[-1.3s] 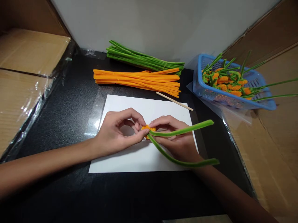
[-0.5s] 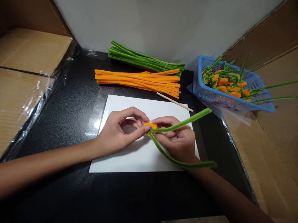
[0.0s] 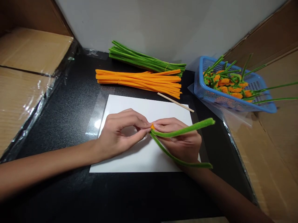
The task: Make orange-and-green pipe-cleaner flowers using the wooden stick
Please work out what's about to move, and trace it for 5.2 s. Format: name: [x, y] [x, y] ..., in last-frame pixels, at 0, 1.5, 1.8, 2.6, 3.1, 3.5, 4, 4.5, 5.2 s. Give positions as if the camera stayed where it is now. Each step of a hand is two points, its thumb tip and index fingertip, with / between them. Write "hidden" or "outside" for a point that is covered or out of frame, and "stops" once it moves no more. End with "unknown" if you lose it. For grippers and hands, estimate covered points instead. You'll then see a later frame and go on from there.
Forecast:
orange pipe-cleaner flower with green stem: [153, 131] [153, 128] [154, 129] [153, 125] [152, 125] stops
left hand: [150, 130]/[150, 132] [152, 132]/[153, 132] [157, 134]/[154, 140] [154, 125]/[151, 124] [152, 125]/[149, 123] [153, 129]/[152, 124] [153, 127]/[150, 118] [154, 124]/[147, 115] [155, 126]/[151, 122]
right hand: [152, 133]/[153, 128] [153, 124]/[150, 122] [155, 129]/[155, 124] [160, 117]/[167, 106] [157, 119]/[160, 103] [158, 121]/[159, 117] [153, 125]/[153, 123] [155, 126]/[152, 127] [153, 126]/[148, 124]

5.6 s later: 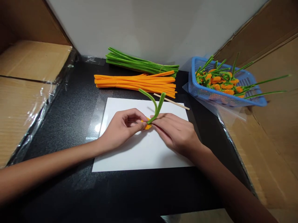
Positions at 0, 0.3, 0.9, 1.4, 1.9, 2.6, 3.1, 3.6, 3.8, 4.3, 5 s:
left hand: [150, 124]/[147, 123] [151, 129]/[147, 111] [149, 129]/[151, 120] [150, 127]/[146, 127] [152, 128]/[148, 122] [153, 131]/[148, 121] [153, 129]/[147, 122] [154, 130]/[151, 122] [153, 131]/[153, 123] [151, 129]/[148, 127] [150, 129]/[146, 120]
right hand: [154, 128]/[146, 126] [156, 131]/[147, 131] [158, 127]/[146, 130] [150, 125]/[155, 113] [152, 124]/[149, 122] [153, 124]/[149, 123] [154, 124]/[148, 123] [152, 128]/[147, 124] [152, 129]/[149, 126] [149, 137]/[145, 132] [152, 130]/[149, 129]

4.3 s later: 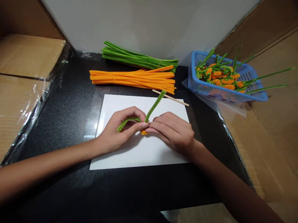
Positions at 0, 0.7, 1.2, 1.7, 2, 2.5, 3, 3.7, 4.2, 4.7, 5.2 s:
orange pipe-cleaner flower with green stem: [145, 124] [147, 123] [146, 126] [145, 128] [145, 128] [146, 122] [151, 120] [144, 125] [143, 124] [147, 124] [147, 124]
left hand: [149, 125]/[146, 124] [148, 125]/[144, 117] [145, 130]/[147, 127] [143, 130]/[145, 130] [144, 130]/[144, 135] [146, 127]/[144, 128] [141, 129]/[149, 127] [143, 126]/[139, 126] [147, 129]/[140, 124] [147, 126]/[142, 121] [143, 125]/[144, 123]
right hand: [147, 134]/[143, 129] [150, 126]/[147, 126] [151, 125]/[147, 127] [151, 126]/[148, 129] [148, 126]/[148, 129] [146, 123]/[150, 126] [150, 120]/[155, 120] [144, 130]/[140, 122] [144, 127]/[143, 125] [145, 128]/[144, 123] [147, 127]/[148, 124]

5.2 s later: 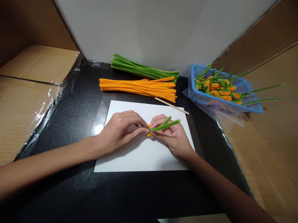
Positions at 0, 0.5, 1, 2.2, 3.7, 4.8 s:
orange pipe-cleaner flower with green stem: [151, 129] [152, 132] [154, 133] [147, 124] [150, 126] [152, 126]
left hand: [147, 130]/[147, 129] [145, 129]/[147, 132] [157, 131]/[150, 140] [150, 119]/[146, 122] [151, 122]/[151, 124] [155, 126]/[153, 123]
right hand: [151, 132]/[152, 129] [152, 132]/[150, 132] [158, 138]/[149, 138] [150, 132]/[146, 125] [154, 126]/[152, 115] [155, 124]/[154, 121]

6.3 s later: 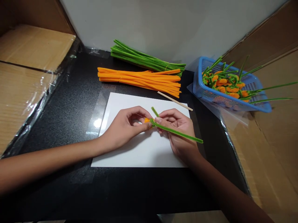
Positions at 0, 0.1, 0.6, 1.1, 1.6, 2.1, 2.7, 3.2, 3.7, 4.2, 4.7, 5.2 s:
left hand: [155, 125]/[152, 121] [156, 124]/[152, 119] [153, 120]/[142, 114] [153, 124]/[138, 115] [155, 124]/[134, 117] [155, 121]/[149, 114] [154, 120]/[149, 112] [154, 123]/[152, 117] [154, 127]/[153, 123] [156, 120]/[153, 117] [157, 125]/[153, 116] [156, 125]/[152, 117]
right hand: [155, 119]/[159, 117] [155, 119]/[158, 117] [150, 123]/[151, 115] [150, 126]/[150, 115] [149, 126]/[150, 118] [153, 121]/[155, 107] [156, 122]/[147, 113] [157, 122]/[148, 115] [159, 122]/[152, 117] [157, 123]/[151, 119] [157, 122]/[152, 121] [159, 122]/[151, 119]

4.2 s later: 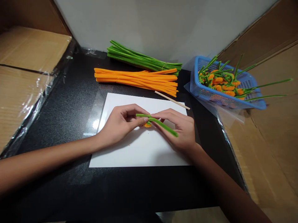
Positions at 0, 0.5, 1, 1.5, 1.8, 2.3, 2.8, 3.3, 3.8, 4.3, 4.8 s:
orange pipe-cleaner flower with green stem: [150, 120] [150, 119] [149, 118] [149, 119] [147, 119] [149, 122] [149, 123] [149, 126] [151, 123] [152, 124] [153, 127]
left hand: [153, 120]/[150, 116] [154, 124]/[150, 116] [153, 125]/[149, 117] [150, 119]/[148, 119] [149, 120]/[147, 119] [150, 127]/[152, 120] [150, 127]/[150, 122] [147, 128]/[149, 127] [151, 127]/[147, 122] [151, 125]/[149, 123] [151, 128]/[151, 128]
right hand: [154, 122]/[148, 119] [154, 122]/[149, 120] [156, 121]/[148, 119] [152, 122]/[147, 119] [151, 123]/[145, 120] [155, 129]/[147, 125] [154, 128]/[147, 126] [152, 126]/[152, 130] [150, 124]/[153, 124] [151, 124]/[148, 120] [152, 125]/[151, 124]

